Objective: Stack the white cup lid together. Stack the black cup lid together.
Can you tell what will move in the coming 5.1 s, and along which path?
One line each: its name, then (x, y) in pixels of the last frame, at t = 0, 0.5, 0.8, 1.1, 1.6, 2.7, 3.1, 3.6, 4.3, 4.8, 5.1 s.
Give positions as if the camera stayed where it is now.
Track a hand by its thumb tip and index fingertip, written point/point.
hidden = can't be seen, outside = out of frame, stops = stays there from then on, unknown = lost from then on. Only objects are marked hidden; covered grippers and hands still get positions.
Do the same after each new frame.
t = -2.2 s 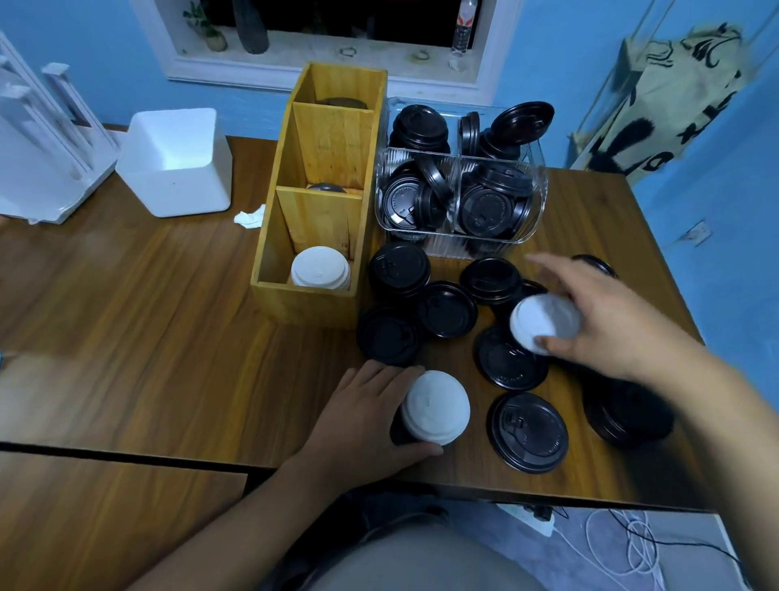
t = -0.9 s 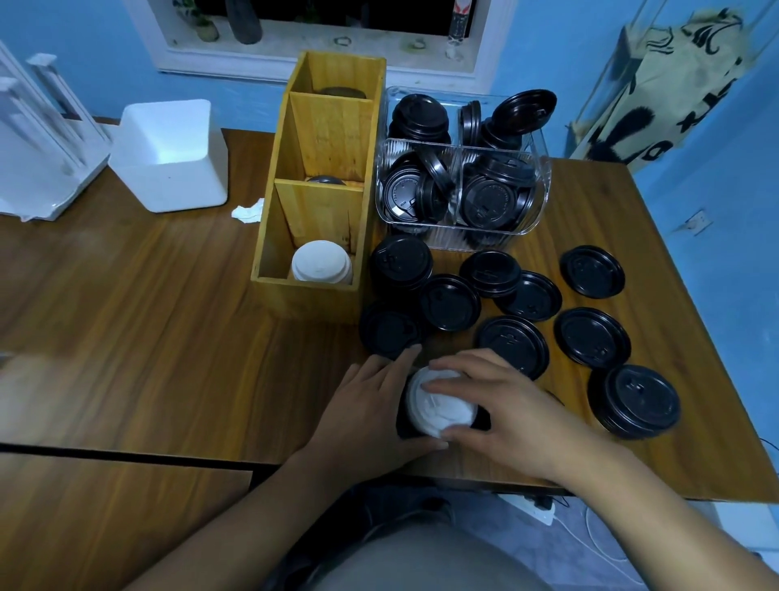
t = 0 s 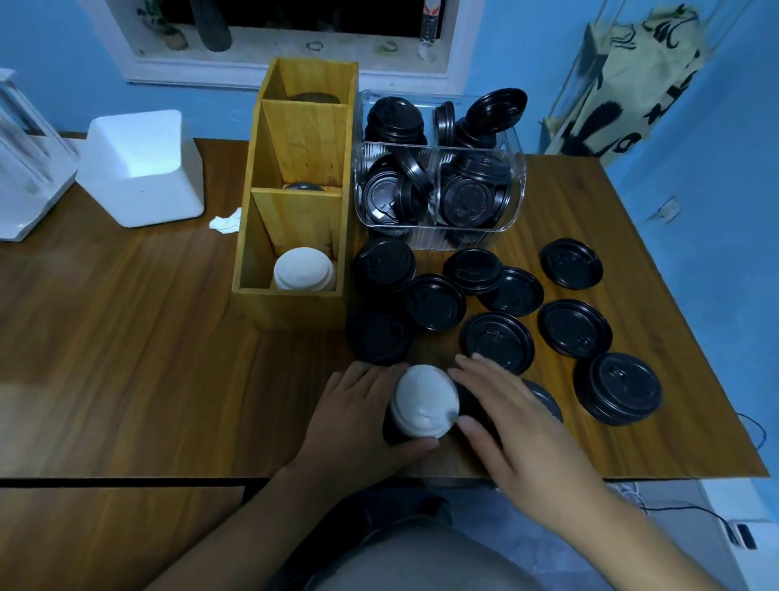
stack of white cup lids: (424, 408) (346, 399) (283, 373) (281, 368) stops
white cup lid: (426, 398) (347, 391) (282, 364) stops
black cup lid: (533, 409) (466, 411) (411, 396) (410, 399) (410, 399) (408, 390) hidden hidden hidden hidden hidden
black cup lid: (380, 335) (380, 335) (380, 335) (374, 332) (484, 364) (454, 399) (409, 387) (405, 387) (405, 387) (405, 387) hidden
black cup lid: (497, 344) (497, 344) (497, 344) (497, 344) (497, 344) (497, 344) (497, 344) (491, 343) (483, 368) (441, 372) (419, 381)
left hand: (438, 439)/(408, 369) (355, 434)/(329, 366) (293, 406)/(264, 341) (294, 402)/(253, 331) (358, 426)/(345, 375) (414, 430)/(399, 344) (412, 432)/(399, 345) stops
right hand: (459, 419)/(451, 371) (450, 436)/(450, 394) (401, 400)/(408, 355) (355, 359)/(370, 338) (524, 366)/(511, 359) (434, 426)/(462, 355) (387, 414)/(406, 345) (475, 372)/(481, 351) (508, 374)/(519, 359) (420, 391)/(439, 338) (395, 409)/(410, 352)

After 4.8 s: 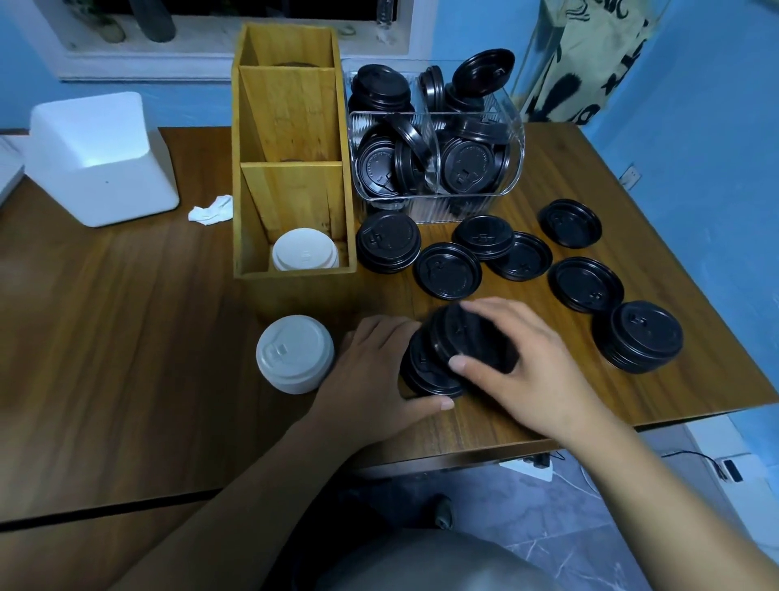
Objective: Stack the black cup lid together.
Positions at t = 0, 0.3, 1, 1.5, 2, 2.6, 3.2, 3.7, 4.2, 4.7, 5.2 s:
black cup lid: (470, 340) (445, 353) (436, 353) (436, 353) (436, 353) hidden hidden hidden hidden hidden hidden
black cup lid: (447, 271) (447, 271) (447, 271) (495, 302) (493, 333) (442, 349) (430, 350) (431, 355) (421, 347) (421, 347) hidden
black cup lid: (388, 239) (388, 239) (388, 239) (388, 239) (388, 239) (388, 239) (388, 239) (388, 239) (385, 235) (450, 324) (429, 347)
left hand: (452, 401)/(423, 328) (449, 404)/(421, 324) (451, 399)/(416, 321) (451, 400)/(416, 317) (452, 401)/(417, 317) (449, 399)/(416, 322) (444, 391)/(407, 318) (448, 397)/(406, 313) (443, 388)/(407, 303) (445, 389)/(397, 290) (441, 384)/(406, 309)
right hand: (456, 359)/(463, 304) (429, 383)/(433, 324) (460, 311)/(450, 300) (530, 287)/(517, 286) (496, 335)/(495, 303) (431, 380)/(425, 323) (416, 365)/(413, 323) (414, 348)/(406, 318) (372, 261)/(390, 210) (448, 340)/(456, 298) (400, 368)/(412, 317)

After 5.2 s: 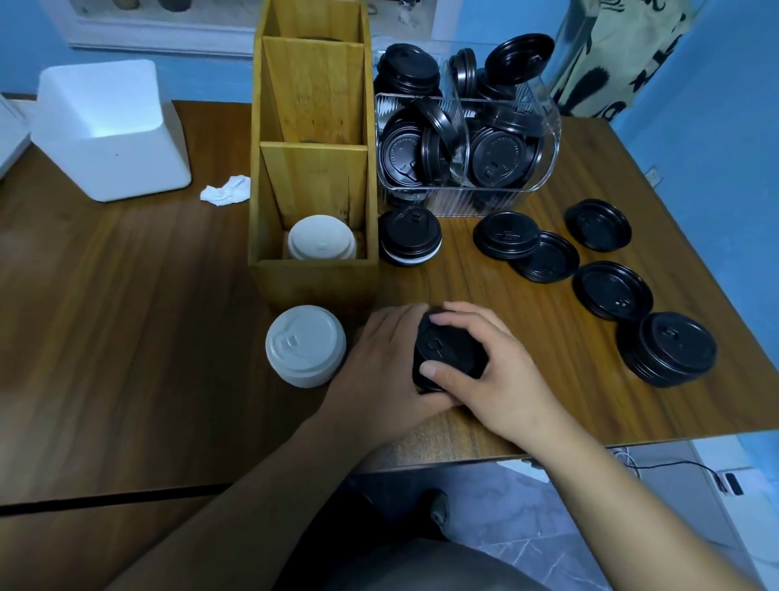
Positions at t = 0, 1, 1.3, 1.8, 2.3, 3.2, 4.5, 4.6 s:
black cup lid: (449, 349) (446, 343) (446, 343) (446, 343) (454, 346) (560, 338) stops
black cup lid: (410, 232) (410, 230) (480, 281) (499, 317) (539, 321) (759, 339) (775, 328) (775, 328)
black cup lid: (612, 291) (612, 291) (612, 291) (612, 291) (612, 291) (612, 291) (624, 267) (657, 266)
left hand: (460, 388)/(425, 306) (463, 390)/(424, 301) (464, 391)/(426, 299) (461, 393)/(422, 301) (470, 392)/(427, 305) (569, 383)/(536, 299) (572, 375)/(530, 281) (572, 375)/(530, 279)
right hand: (419, 368)/(432, 316) (392, 251)/(421, 208) (475, 303)/(498, 256) (482, 336)/(504, 283) (509, 344)/(526, 288) (677, 356)/(674, 305) (601, 295)/(605, 220) (649, 294)/(630, 213)

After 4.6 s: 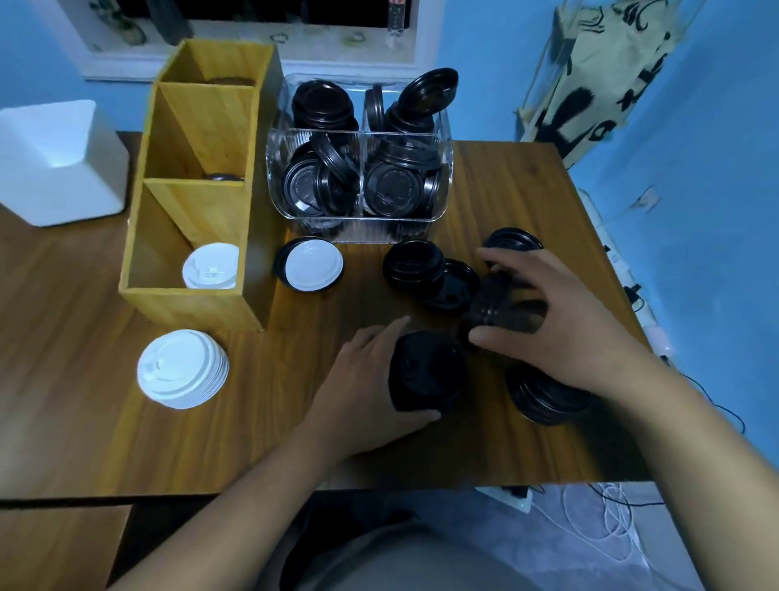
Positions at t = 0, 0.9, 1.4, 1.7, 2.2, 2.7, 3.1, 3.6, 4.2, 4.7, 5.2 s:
black cup lid: (502, 305) (429, 366) (425, 366) (427, 366) (427, 366) hidden hidden hidden hidden hidden hidden
black cup lid: (414, 263) (414, 263) (414, 263) (414, 263) (418, 260) (425, 360) (425, 361) (418, 365) (367, 351) stops
black cup lid: (450, 285) (450, 285) (450, 285) (450, 285) (450, 285) (450, 285) (450, 285) (450, 285) (429, 283) (422, 324) (431, 319)
left hand: (440, 410)/(409, 311) (440, 416)/(407, 316) (445, 411)/(410, 321) (449, 409)/(414, 321) (444, 407)/(415, 324) (445, 411)/(419, 332) (443, 412)/(412, 327) (444, 399)/(418, 331) (375, 389)/(353, 308) (365, 396)/(353, 308) (366, 393)/(354, 307)
right hand: (470, 335)/(477, 251) (431, 409)/(408, 353) (424, 403)/(405, 349) (413, 309)/(414, 294) (403, 274)/(424, 232) (404, 380)/(439, 320) (410, 384)/(411, 316) (393, 383)/(408, 325) (425, 295)/(431, 301) (436, 358)/(439, 379) (415, 344)/(429, 285)

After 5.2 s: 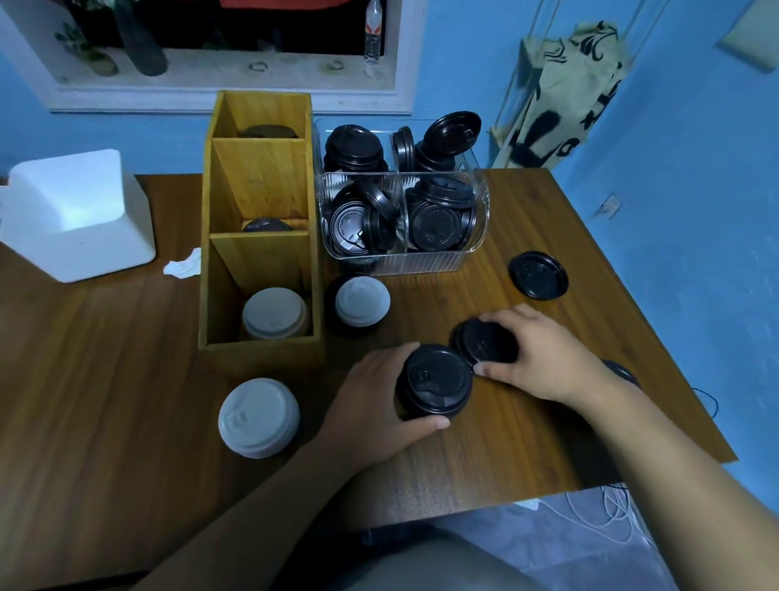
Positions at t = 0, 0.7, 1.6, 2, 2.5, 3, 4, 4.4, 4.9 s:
black cup lid: (486, 344) (438, 372) (441, 373) (441, 373) (441, 373) hidden hidden hidden hidden
black cup lid: (538, 275) (538, 275) (480, 301) (474, 336) (465, 328) (447, 372) stops
white cup lid: (362, 301) (362, 301) (362, 301) (362, 301) (362, 301) (362, 301) (362, 301) (363, 293) (477, 332)
left hand: (446, 422)/(418, 340) (453, 423)/(426, 340) (455, 412)/(424, 335) (455, 413)/(425, 336) (455, 412)/(422, 336) (453, 415)/(415, 328) (447, 401)/(410, 328) stops
right hand: (476, 369)/(478, 312) (419, 403)/(424, 336) (509, 295)/(495, 301) (505, 312)/(501, 306) (457, 353)/(455, 301) (440, 401)/(422, 349) (399, 305)/(392, 280) (360, 323)/(358, 271) (466, 359)/(467, 297)

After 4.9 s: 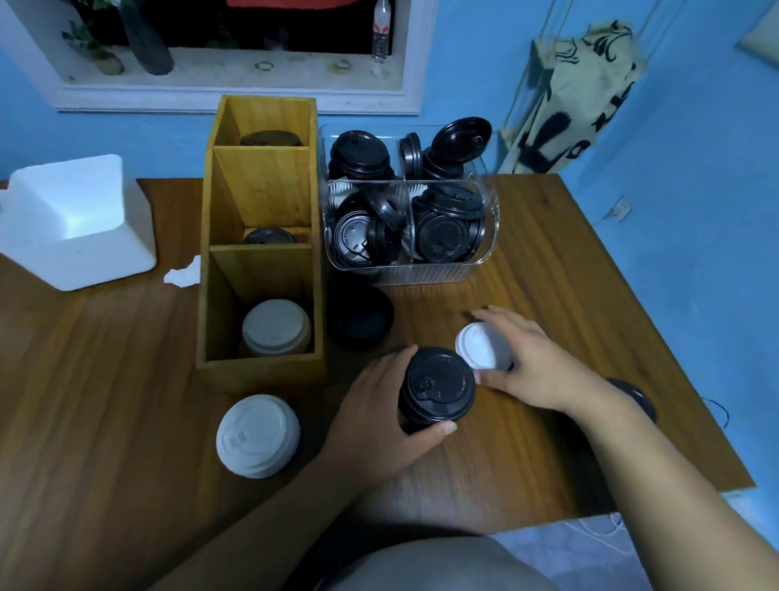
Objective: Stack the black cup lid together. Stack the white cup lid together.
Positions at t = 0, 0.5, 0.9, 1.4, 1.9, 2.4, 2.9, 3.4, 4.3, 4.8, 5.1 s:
stack of white cup lids: (258, 437) (258, 437) (258, 437) (258, 437) (343, 429) (420, 420) (420, 436) (402, 408) (402, 404) (402, 405) (407, 392)
white cup lid: (256, 433) (256, 433) (256, 433) (256, 433) (345, 424) hidden hidden hidden hidden hidden hidden
white cup lid: (484, 347) (593, 362) (677, 409) (621, 416) (531, 429) (450, 420) (427, 425) (405, 397) (403, 393) (405, 395) (410, 382)
black cup lid: (360, 316) (360, 316) (360, 316) (360, 316) (360, 316) (360, 316) (360, 316) (361, 323) (394, 330) (410, 320) (526, 312)
left hand: (451, 424)/(413, 342) (476, 429)/(441, 346) (535, 415)/(493, 335) (416, 429)/(382, 380) (364, 463)/(328, 411) (450, 457)/(399, 371) (450, 458)/(401, 379) (420, 435)/(388, 370) (422, 436)/(385, 368) (423, 432)/(386, 366) (425, 419)/(388, 353)
right hand: (473, 375)/(474, 311) (574, 381)/(581, 325) (661, 428)/(657, 375) (611, 442)/(592, 377) (518, 462)/(505, 396) (441, 454)/(433, 385) (418, 447)/(404, 389) (372, 345)/(370, 327) (386, 326)/(397, 296) (387, 341)/(392, 298) (499, 351)/(508, 282)

